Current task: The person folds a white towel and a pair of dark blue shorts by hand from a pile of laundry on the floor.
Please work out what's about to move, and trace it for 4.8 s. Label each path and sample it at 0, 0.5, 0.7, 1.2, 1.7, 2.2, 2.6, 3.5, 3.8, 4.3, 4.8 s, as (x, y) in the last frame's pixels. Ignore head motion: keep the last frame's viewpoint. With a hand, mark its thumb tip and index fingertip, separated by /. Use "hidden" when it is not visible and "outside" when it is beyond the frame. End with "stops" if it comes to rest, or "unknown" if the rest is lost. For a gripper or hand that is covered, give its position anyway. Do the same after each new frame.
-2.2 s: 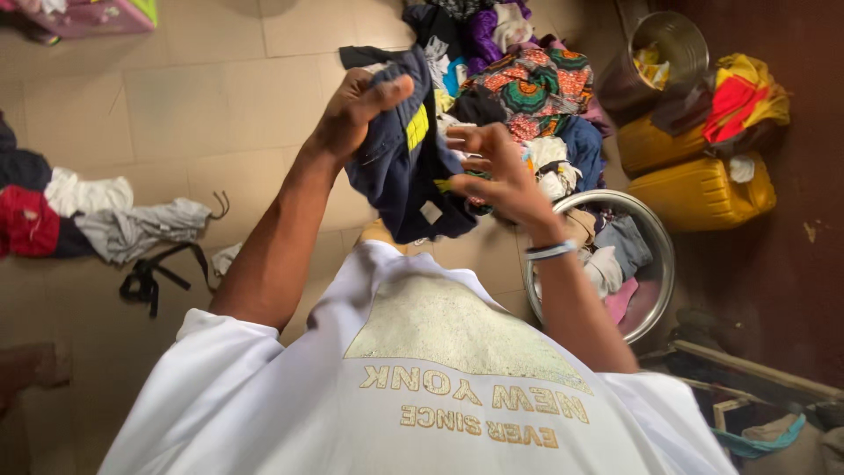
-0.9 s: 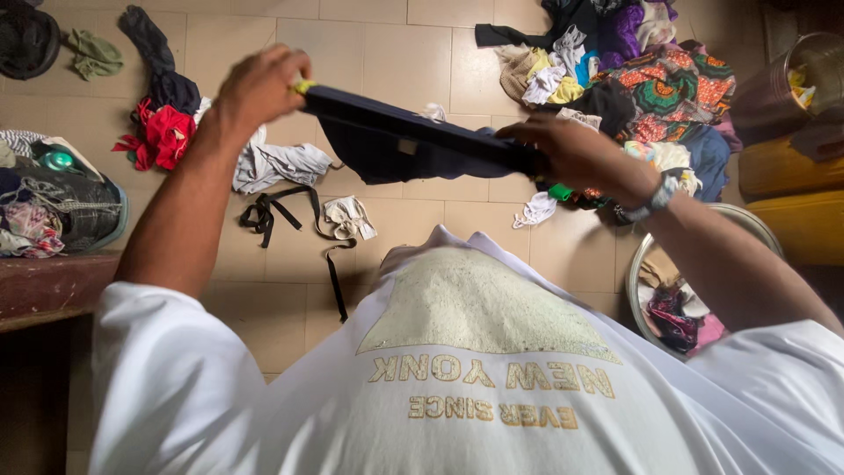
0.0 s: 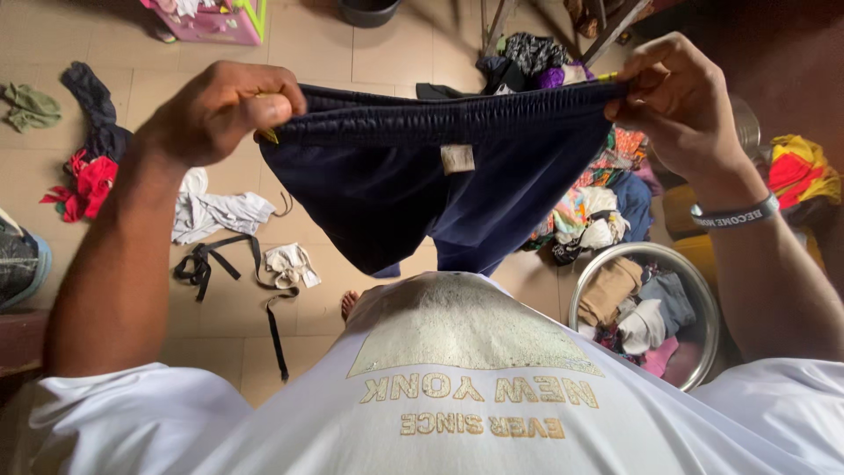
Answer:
dark blue shorts with yellow trim: (435, 169) (438, 124) (441, 78) (432, 111) (398, 146) (439, 126) (496, 102) (615, 176) (632, 167) (705, 121) (601, 80)
left hand: (284, 118)/(292, 123) (297, 48)/(299, 24) outside (421, 103)/(382, 23) (363, 127)/(356, 105) (385, 178)/(385, 171) (415, 143)/(393, 136) (509, 148)/(534, 139) (539, 144)/(547, 136) (625, 101)/(632, 89) (574, 40)/(566, 40)
right hand: (612, 111)/(621, 69) (620, 34)/(615, 23) outside (490, 93)/(471, 54) (446, 106)/(441, 80) (487, 73)/(487, 45) (569, 64)/(577, 29) (734, 170)/(755, 140) (754, 160)/(768, 132) (810, 104)/(808, 79) (635, 82)/(623, 82)

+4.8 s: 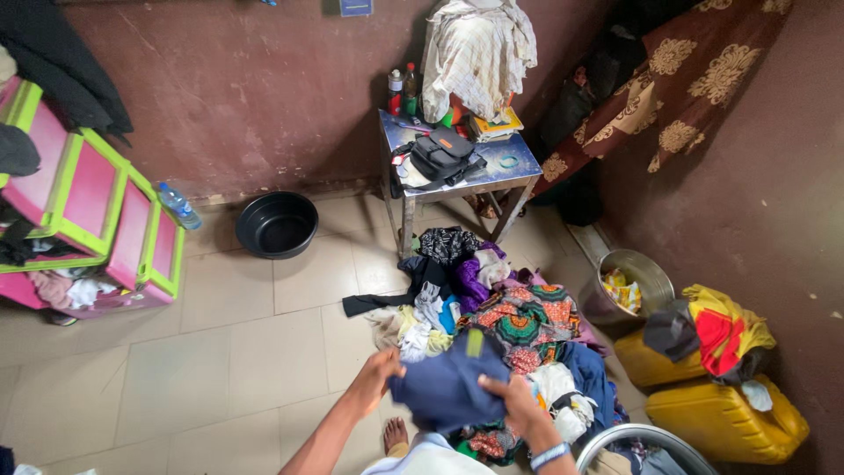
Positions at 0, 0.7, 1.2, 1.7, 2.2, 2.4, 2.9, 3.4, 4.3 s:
dark blue shorts with yellow trim: (448, 385) (471, 389) (498, 413) outside (474, 452) (476, 447) (447, 435) (476, 437) outside
left hand: (404, 361)/(397, 362) (420, 386)/(426, 375) (433, 425)/(433, 411) (452, 440)/(475, 441) (446, 447)/(462, 449) (442, 441)/(454, 433) (448, 404)/(468, 403) (455, 428)/(485, 427) outside/(582, 471)
right hand: (485, 375)/(479, 364) (516, 412)/(521, 386) (547, 461)/(573, 451) (508, 439)/(548, 413) (525, 452)/(504, 434) (520, 448)/(520, 427) (467, 408)/(465, 381) (524, 415)/(494, 398) outside/(634, 457)

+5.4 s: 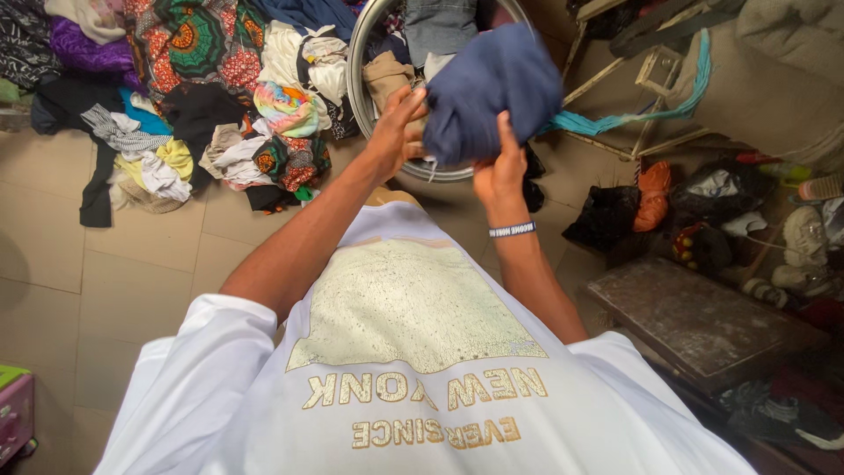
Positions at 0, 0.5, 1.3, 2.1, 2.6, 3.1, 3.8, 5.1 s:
dark blue shorts with yellow trim: (491, 92) (479, 68) hidden hidden hidden hidden hidden hidden
left hand: (417, 95)/(412, 88) (361, 152)/(362, 148) outside outside outside outside outside outside
right hand: (502, 117)/(496, 103) (407, 141)/(405, 133) (77, 429)/(74, 418) outside outside outside (219, 465)/(216, 459) outside

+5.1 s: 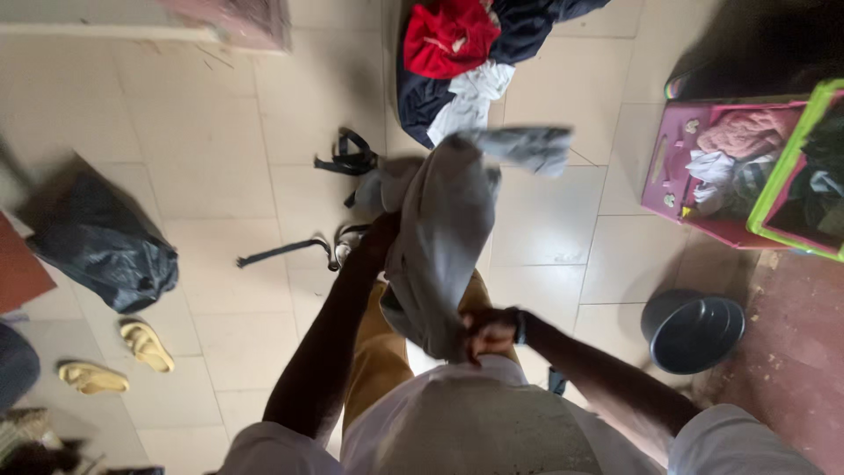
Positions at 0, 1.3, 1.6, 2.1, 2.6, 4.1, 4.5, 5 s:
light grey drawstring pants: (442, 231) (437, 126) (498, 146) (701, 114) (631, 54) (752, 189) (809, 244) (779, 282)
left hand: (407, 208)/(420, 205) (396, 152)/(426, 52) (465, 106)/(494, 111) (496, 131)/(498, 94) outside outside outside outside
right hand: (470, 312)/(451, 303) (537, 64)/(494, 25) (571, 121)/(561, 72) outside (784, 42)/outside (835, 381)/outside outside (789, 296)/(799, 285)

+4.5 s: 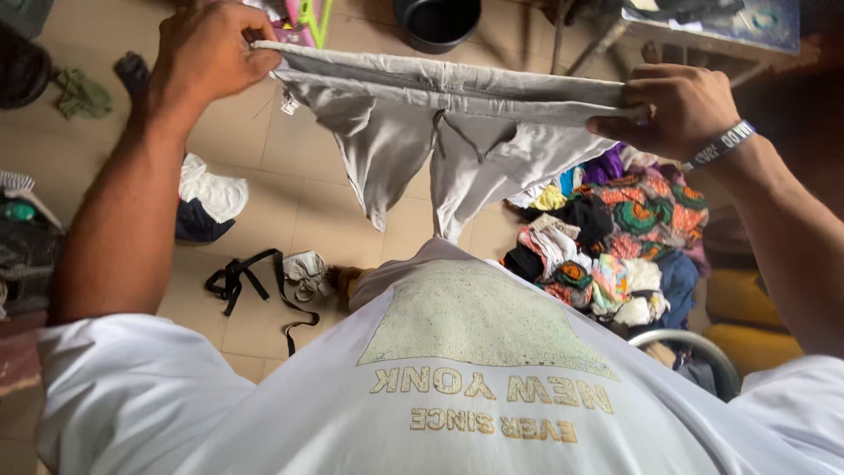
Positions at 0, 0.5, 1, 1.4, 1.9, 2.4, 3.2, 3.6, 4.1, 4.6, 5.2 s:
light grey drawstring pants: (438, 129) (468, 133) (454, 147) (405, 141) (422, 108) (441, 128) (427, 197) (453, 197) (473, 159) (503, 187) (469, 187)
left hand: (273, 58)/(265, 42) (437, 59)/(445, 39) (438, 112)/(440, 128) (430, 118)/(435, 134) (458, 53)/(466, 67) (481, 90)/(486, 98) (447, 174)/(451, 175) (476, 181)/(478, 180) (373, 51)/(374, 45) (465, 136)/(467, 134) (478, 175)/(481, 172)
right hand: (594, 131)/(616, 109) (484, 121)/(484, 103) (463, 96)/(467, 96) (403, 150)/(399, 119) (403, 176)/(396, 157) (441, 145)/(446, 134) (446, 161)/(447, 170) (491, 170)/(497, 158) (578, 202)/(568, 203) (551, 146)/(542, 143) (471, 143)/(470, 139)

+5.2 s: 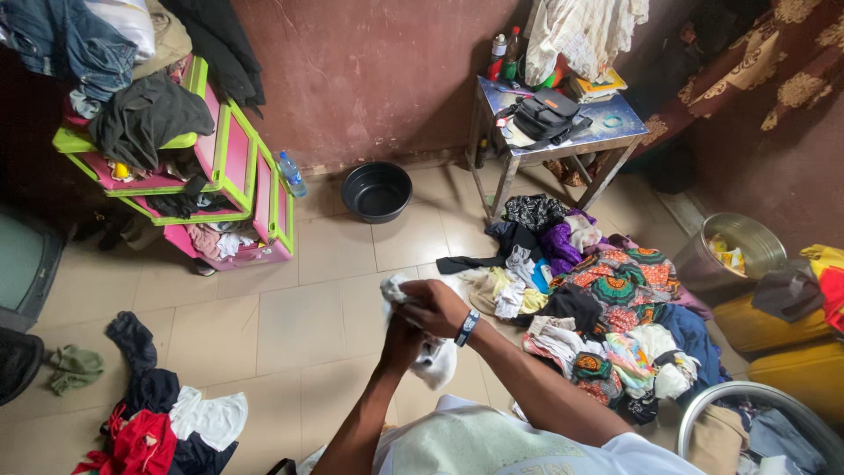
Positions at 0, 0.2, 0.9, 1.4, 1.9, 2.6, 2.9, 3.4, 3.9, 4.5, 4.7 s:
light grey drawstring pants: (422, 336) (411, 347) (401, 306) (406, 312) (399, 346) (375, 319) (412, 328) (423, 284) (425, 251) (413, 264) (421, 320)
left hand: (429, 321)/(431, 315) (420, 315)/(422, 308) (413, 284)/(414, 276) (423, 282)/(420, 274) (438, 286)/(433, 275) (161, 347)/(150, 355) (339, 292)/(323, 294) (393, 245)/(384, 244) (359, 226)/(359, 202) (318, 211)/(330, 187) (351, 344)/(357, 310)
right hand: (406, 303)/(405, 298) (388, 342)/(384, 330) (400, 328)/(397, 320) (410, 313)/(410, 305) (407, 357)/(405, 352) (542, 239)/(544, 259) (439, 230)/(438, 239) (500, 294)/(516, 272) (535, 223)/(538, 208) (530, 188)/(529, 158) (522, 330)/(510, 297)

